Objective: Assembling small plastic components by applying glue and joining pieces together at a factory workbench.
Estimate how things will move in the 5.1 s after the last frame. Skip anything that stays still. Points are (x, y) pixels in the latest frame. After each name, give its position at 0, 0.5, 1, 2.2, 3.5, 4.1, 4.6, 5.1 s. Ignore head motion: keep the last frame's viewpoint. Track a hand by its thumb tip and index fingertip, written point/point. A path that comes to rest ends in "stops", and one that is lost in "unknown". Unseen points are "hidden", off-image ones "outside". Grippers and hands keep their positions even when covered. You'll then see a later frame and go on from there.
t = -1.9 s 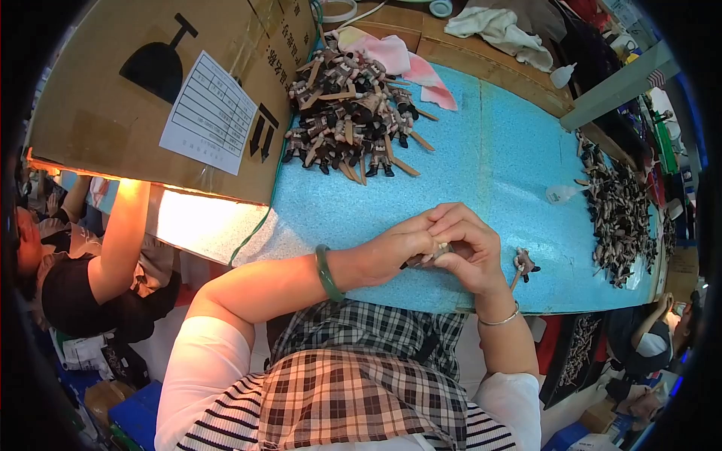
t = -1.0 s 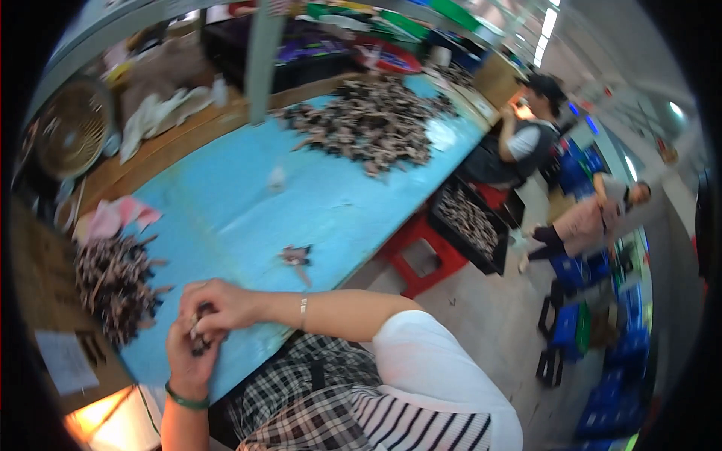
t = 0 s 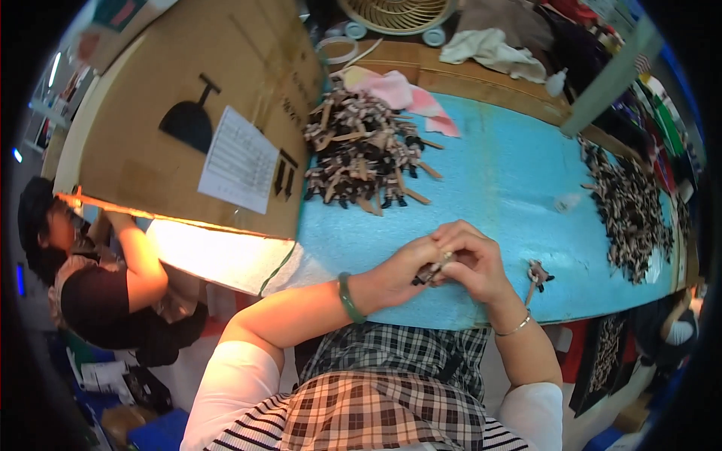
left hand: (441, 252)/(447, 257) (444, 253)/(448, 254) (447, 241)/(445, 251) (457, 235)/(469, 250) (454, 240)/(460, 246) (433, 262)/(446, 255) (434, 252)/(445, 252) (433, 255)/(448, 247)

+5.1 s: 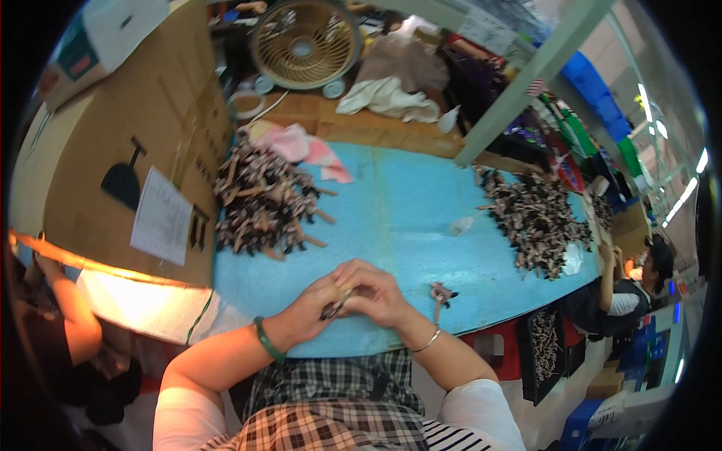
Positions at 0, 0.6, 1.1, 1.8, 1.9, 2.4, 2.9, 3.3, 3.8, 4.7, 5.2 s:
small brown plastic figurine: (336, 304) (344, 303) (342, 295) (362, 370) (359, 372) (346, 366) (344, 366) (338, 372) (346, 371) (348, 369) (347, 357)
left hand: (343, 291)/(356, 282) (355, 288)/(364, 281) (348, 284)/(356, 286) (368, 379)/(367, 354) (366, 381)/(363, 357) (351, 370)/(353, 358) (331, 353)/(351, 367) (331, 354)/(343, 375) (344, 371)/(346, 367) (349, 373)/(338, 366) (339, 364)/(334, 365)
right hand: (343, 305)/(341, 295) (348, 307)/(348, 292) (352, 293)/(349, 284) (375, 383)/(368, 359) (372, 383)/(365, 361) (361, 355)/(347, 349) (362, 356)/(350, 348) (355, 369)/(350, 360) (357, 376)/(355, 354) (366, 379)/(351, 350) (351, 371)/(351, 330)

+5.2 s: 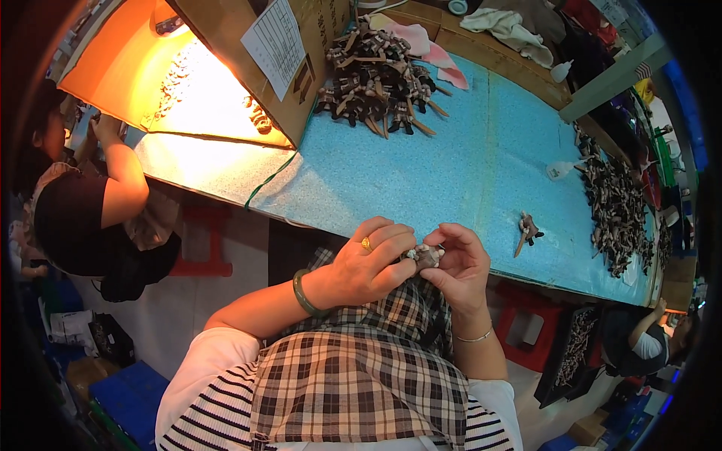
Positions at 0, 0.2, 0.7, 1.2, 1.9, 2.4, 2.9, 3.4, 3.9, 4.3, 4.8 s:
small brown plastic figurine: (425, 257) (425, 253) (422, 255) (418, 246) (408, 254) (406, 252) stops
right hand: (422, 277)/(439, 227) (425, 272)/(440, 223) (433, 260)/(435, 232) (427, 261)/(438, 228) (415, 266)/(427, 260) (411, 268)/(423, 262) stops

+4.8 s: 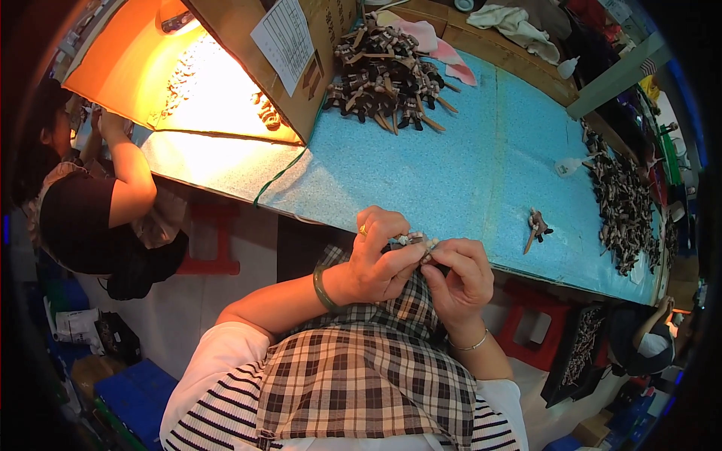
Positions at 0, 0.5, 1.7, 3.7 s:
small brown plastic figurine: (414, 244) (416, 248) (436, 235) (429, 240)
left hand: (419, 255)/(424, 245) (420, 255)/(418, 237) (420, 271)/(424, 240) (424, 254)/(432, 231)
right hand: (419, 263)/(435, 253) (422, 260)/(435, 253) (435, 252)/(443, 225) (432, 255)/(448, 234)

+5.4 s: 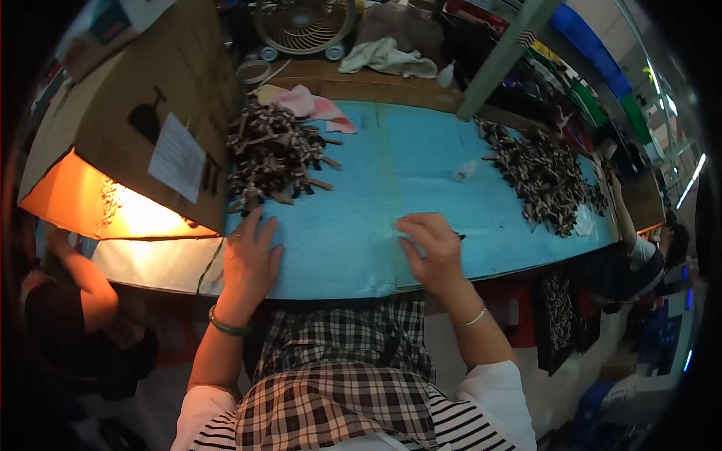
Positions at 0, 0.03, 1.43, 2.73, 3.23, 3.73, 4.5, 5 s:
small brown plastic figurine: hidden hidden (322, 251) (320, 266) stops
small white glue bottle: (466, 171) (466, 171) (451, 184) (380, 312) stops
left hand: (279, 248)/(276, 219) (279, 249)/(276, 221) (333, 262)/(332, 240) (334, 276)/(334, 259) stops
right hand: (392, 243)/(390, 226) (415, 240)/(416, 223) (449, 191)/(448, 172) (383, 316)/(383, 296) stops

